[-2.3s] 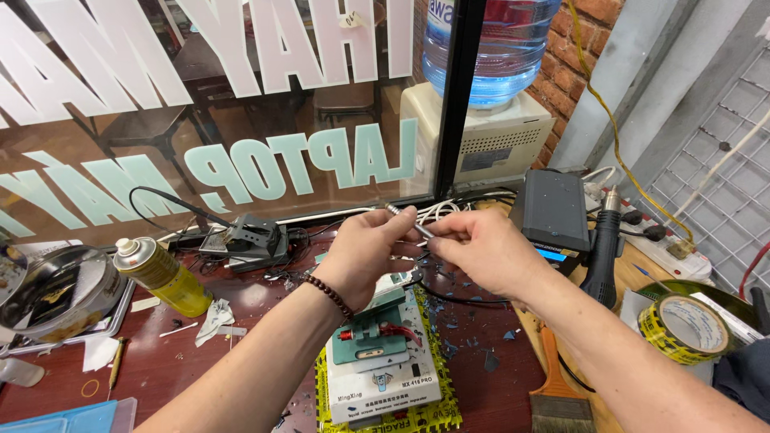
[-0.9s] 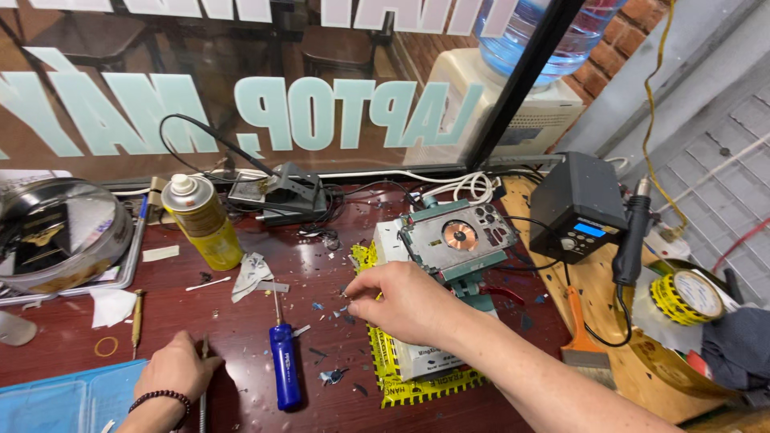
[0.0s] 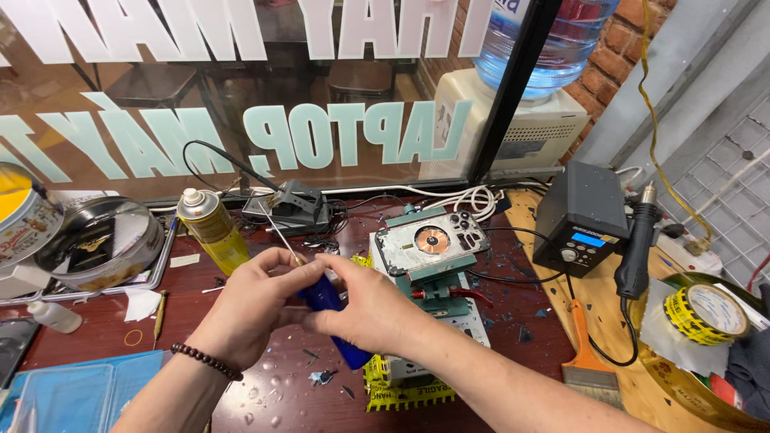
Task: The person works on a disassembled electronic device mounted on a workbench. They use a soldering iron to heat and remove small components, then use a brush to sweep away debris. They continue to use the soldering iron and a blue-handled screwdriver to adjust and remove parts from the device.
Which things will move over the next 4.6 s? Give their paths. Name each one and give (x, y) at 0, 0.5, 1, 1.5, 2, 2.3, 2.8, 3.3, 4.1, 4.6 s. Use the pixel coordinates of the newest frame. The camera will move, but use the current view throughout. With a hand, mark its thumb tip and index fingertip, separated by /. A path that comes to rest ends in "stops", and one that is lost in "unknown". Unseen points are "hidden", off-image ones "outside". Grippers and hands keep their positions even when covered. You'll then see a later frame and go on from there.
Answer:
blue-handled rotary tool with thin metal shaft: (325, 298) (361, 289) (372, 286) (454, 299) (532, 307) (526, 302) (521, 306) (521, 314) stops
left hand: (311, 264)/(308, 270) (297, 261)/(331, 271) (309, 273)/(317, 277) (323, 286)/(312, 273) (458, 234)/(444, 211) (467, 251)/(420, 213) (466, 257)/(424, 215) (471, 268)/(428, 217) (473, 259)/(444, 202) (458, 259)/(448, 225)
right hand: (311, 323)/(309, 264) (336, 274)/(320, 269) (357, 242)/(327, 277) (442, 248)/(432, 268) (496, 272)/(495, 250) (489, 269)/(480, 245) (484, 276)/(475, 251) (484, 283)/(475, 258) stops

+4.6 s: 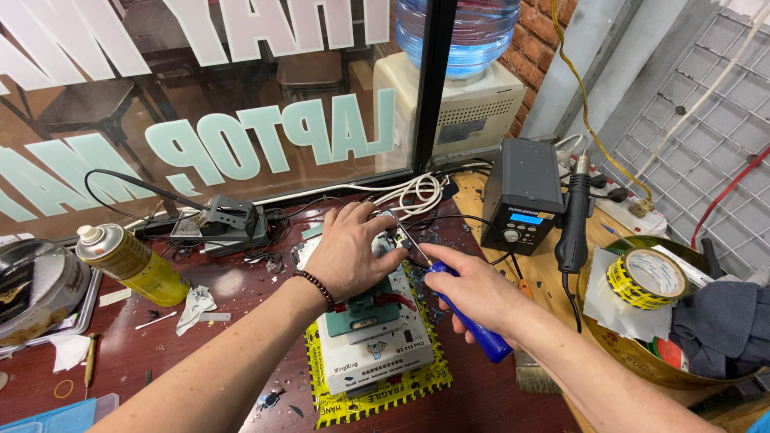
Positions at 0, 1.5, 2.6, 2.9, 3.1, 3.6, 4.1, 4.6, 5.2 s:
blue-handled rotary tool with thin metal shaft: (463, 306) (459, 297) (455, 290) (461, 291) (463, 293) (468, 301) (468, 310) (474, 316) (473, 315)
left hand: (405, 255)/(393, 221) (393, 277)/(392, 222) (393, 277)/(391, 222) (393, 277)/(391, 222) (394, 278)/(392, 222) (392, 278)/(389, 224) (392, 277)/(388, 221) (397, 277)/(385, 224) (400, 271)/(388, 220)
right hand: (425, 279)/(422, 248) (421, 270)/(416, 241) (416, 262)/(411, 234) (421, 263)/(414, 236) (424, 266)/(415, 240) (427, 276)/(416, 247) (427, 285)/(418, 253) (434, 290)/(423, 255) (430, 291)/(418, 255)

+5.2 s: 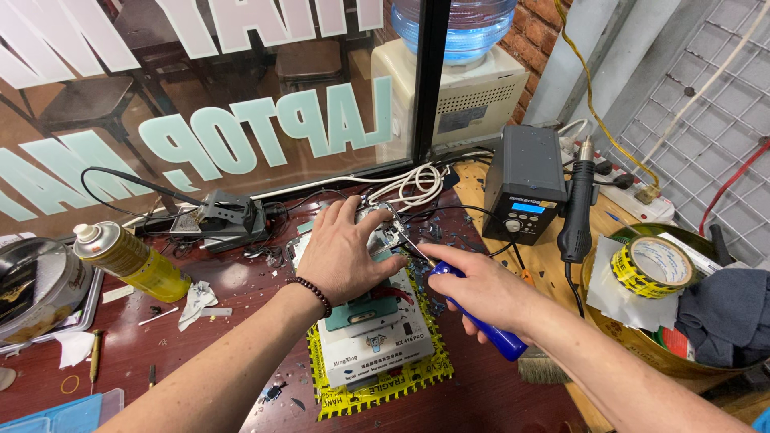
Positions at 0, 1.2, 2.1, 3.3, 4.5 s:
blue-handled rotary tool with thin metal shaft: (474, 307) (481, 295) (485, 304) (499, 305) (490, 312)
right hand: (430, 283)/(418, 246) (436, 274)/(421, 243) (439, 284)/(423, 251) (450, 291)/(426, 260) (441, 297)/(420, 261)

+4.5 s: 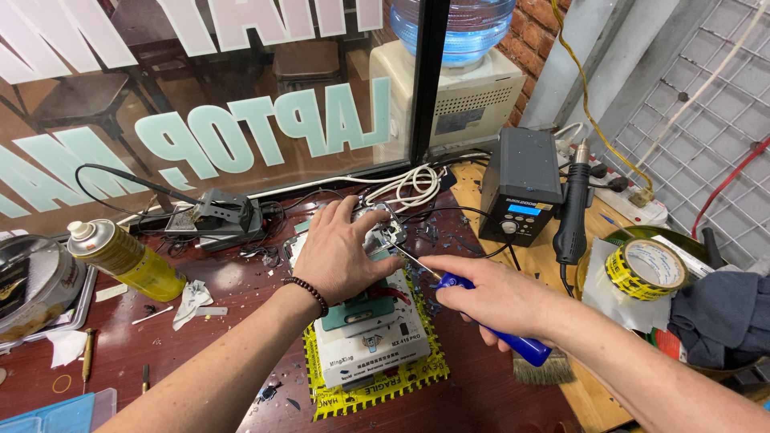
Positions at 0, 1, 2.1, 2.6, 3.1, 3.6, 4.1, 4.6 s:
blue-handled rotary tool with thin metal shaft: (486, 313) (497, 308) (495, 300) (492, 300) (501, 295) (492, 300) (483, 304) (480, 305)
left hand: (399, 265)/(384, 214) (399, 264)/(384, 214) (399, 264)/(383, 215) (398, 263)/(384, 213) (400, 265)/(385, 214) (395, 263)/(388, 214) (391, 266)/(398, 235) (393, 267)/(395, 239)
right hand: (437, 297)/(417, 262) (447, 293)/(425, 255) (445, 291)/(425, 255) (444, 291)/(421, 256) (454, 281)/(432, 243) (447, 280)/(433, 245) (439, 284)/(426, 247) (435, 285)/(422, 249)

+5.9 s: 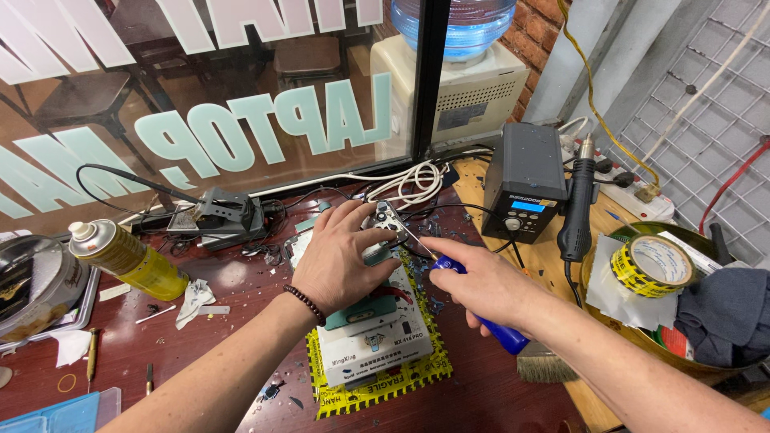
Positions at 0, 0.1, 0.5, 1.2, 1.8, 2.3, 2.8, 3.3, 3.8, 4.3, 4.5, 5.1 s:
blue-handled rotary tool with thin metal shaft: (474, 298) (474, 302) (471, 297) (460, 298) (456, 301) (454, 298) (450, 301) (452, 291) (444, 286) (440, 277) (445, 271) (448, 270)
left hand: (395, 266)/(392, 239) (394, 263)/(385, 237) (400, 261)/(377, 243) (392, 257)/(369, 243) (395, 259)/(370, 243) (395, 258)/(370, 241) (395, 260)/(376, 246) stops
right hand: (428, 277)/(419, 240) (429, 278)/(420, 242) (425, 278)/(410, 244) (419, 280)/(406, 245) (414, 281)/(402, 246) (411, 279)/(398, 243) (408, 283)/(394, 244) (414, 275)/(398, 238) (404, 268)/(389, 232) (400, 259)/(384, 225) stops

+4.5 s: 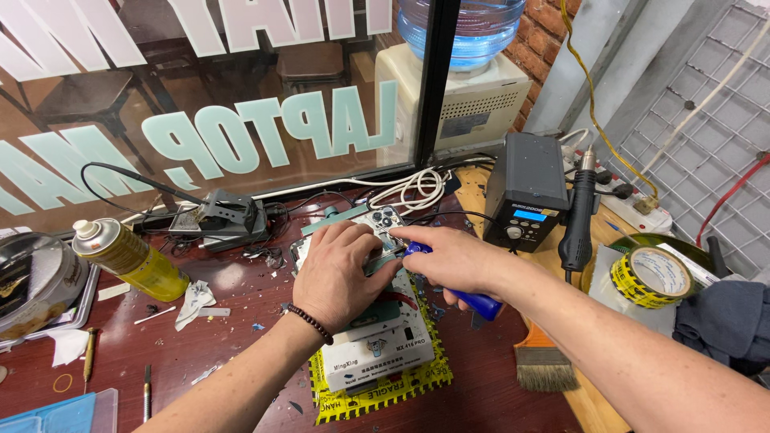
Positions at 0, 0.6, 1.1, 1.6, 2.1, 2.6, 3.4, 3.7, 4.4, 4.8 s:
left hand: (395, 266)/(379, 248) (398, 267)/(380, 249) (398, 267)/(380, 249) (398, 267)/(381, 248) (397, 267)/(378, 247) (395, 266)/(376, 248) (393, 266)/(375, 255) (392, 264)/(376, 256) (354, 264)/(312, 222) (315, 222)/(316, 225)

